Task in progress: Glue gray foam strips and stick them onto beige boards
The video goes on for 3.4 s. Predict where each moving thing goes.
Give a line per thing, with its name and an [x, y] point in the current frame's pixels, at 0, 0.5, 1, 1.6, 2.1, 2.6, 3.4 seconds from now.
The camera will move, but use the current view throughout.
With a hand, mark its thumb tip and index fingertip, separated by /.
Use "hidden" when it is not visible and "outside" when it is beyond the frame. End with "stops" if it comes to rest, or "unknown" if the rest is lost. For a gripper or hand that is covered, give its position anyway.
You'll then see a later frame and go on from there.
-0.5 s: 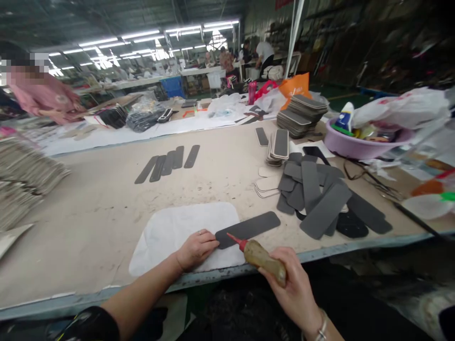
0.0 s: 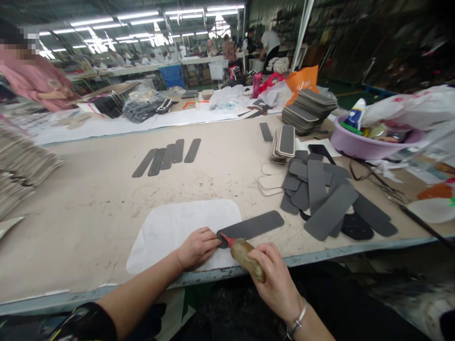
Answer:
glue bottle with red nozzle: [245, 257] [282, 252] [307, 251] [249, 262] [275, 269] [306, 250] [298, 244]
right hand: [259, 267]/[249, 259] [291, 262]/[287, 251] [310, 259]/[317, 250] [256, 269]/[253, 261] [280, 277]/[279, 265] [305, 258]/[312, 248] [304, 254]/[304, 243]

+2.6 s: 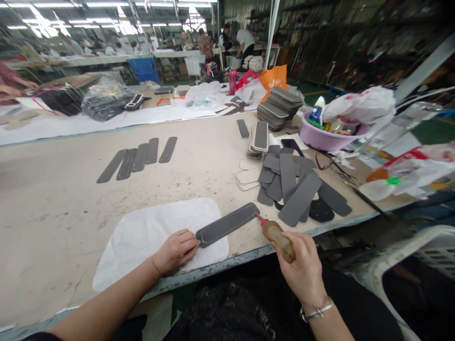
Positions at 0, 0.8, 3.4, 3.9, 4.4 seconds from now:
glue bottle with red nozzle: [277, 238] [270, 233] hidden hidden [338, 264]
gray foam strip: [227, 224] [226, 224] [178, 151] [180, 148] [182, 146]
left hand: [196, 246]/[200, 246] [196, 246]/[201, 246] [189, 156]/[186, 149] unknown

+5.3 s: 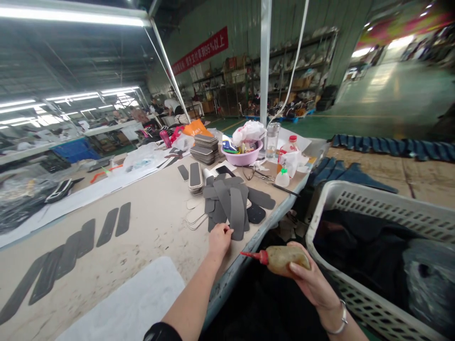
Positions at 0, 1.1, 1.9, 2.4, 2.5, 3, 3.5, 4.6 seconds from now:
glue bottle with red nozzle: [284, 260] [209, 293] [147, 327] [185, 285] [193, 274] [190, 272] [152, 323] [191, 281]
gray foam strip: [237, 213] [171, 282] [169, 283] [168, 282] stops
left hand: [231, 230]/[230, 233] [140, 339]/[148, 327] [137, 338]/[146, 331] [137, 336]/[145, 330] [136, 337]/[145, 329] [136, 337]/[145, 329] [136, 337]/[144, 330] [138, 332]/[146, 330]
right hand: [293, 263]/[290, 246] [209, 303]/[218, 276] [159, 326]/[147, 326] [192, 288]/[186, 280] [198, 278]/[194, 269] [191, 278]/[192, 267] [161, 325]/[153, 319] [198, 285]/[193, 275]

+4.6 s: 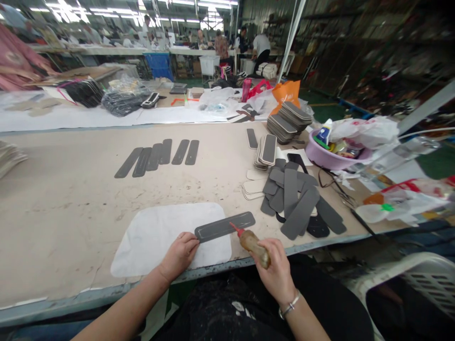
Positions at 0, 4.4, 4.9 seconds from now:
glue bottle with red nozzle: [253, 246] [365, 303] [366, 307]
gray foam strip: [225, 226] [201, 150] [201, 150]
left hand: [198, 244]/[201, 246] [279, 215]/[280, 213] [296, 236]/[291, 241]
right hand: [257, 253]/[258, 245] [381, 318]/[370, 297] [383, 323]/[376, 301]

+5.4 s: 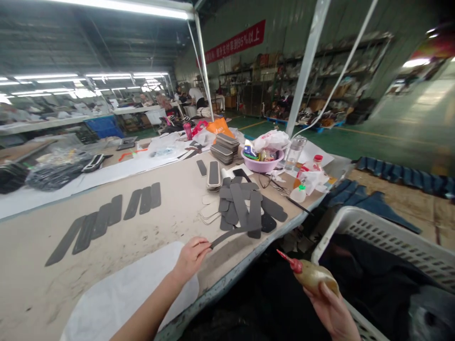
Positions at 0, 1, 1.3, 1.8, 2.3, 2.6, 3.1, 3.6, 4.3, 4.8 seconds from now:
glue bottle with red nozzle: [314, 278] [185, 283] [182, 284] [213, 268] [228, 259] [186, 279] [184, 294] [218, 275] [200, 281] [234, 261]
gray foam strip: [229, 234] [189, 262] stops
left hand: [209, 248]/[212, 246] [163, 300]/[171, 289] stops
right hand: [322, 282]/[318, 266] [193, 286]/[188, 280] [194, 286]/[183, 284] [218, 272]/[215, 265] [229, 263]/[232, 255] [193, 283]/[191, 274] [190, 297]/[185, 290] [221, 280]/[222, 271] [206, 285]/[201, 276] [236, 266]/[239, 258]

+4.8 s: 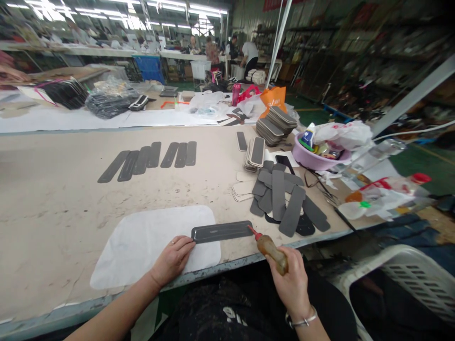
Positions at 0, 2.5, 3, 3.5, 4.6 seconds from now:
glue bottle with red nozzle: [271, 252] hidden hidden [350, 294] [357, 302]
gray foam strip: [223, 231] hidden [207, 150] [203, 149] [201, 151]

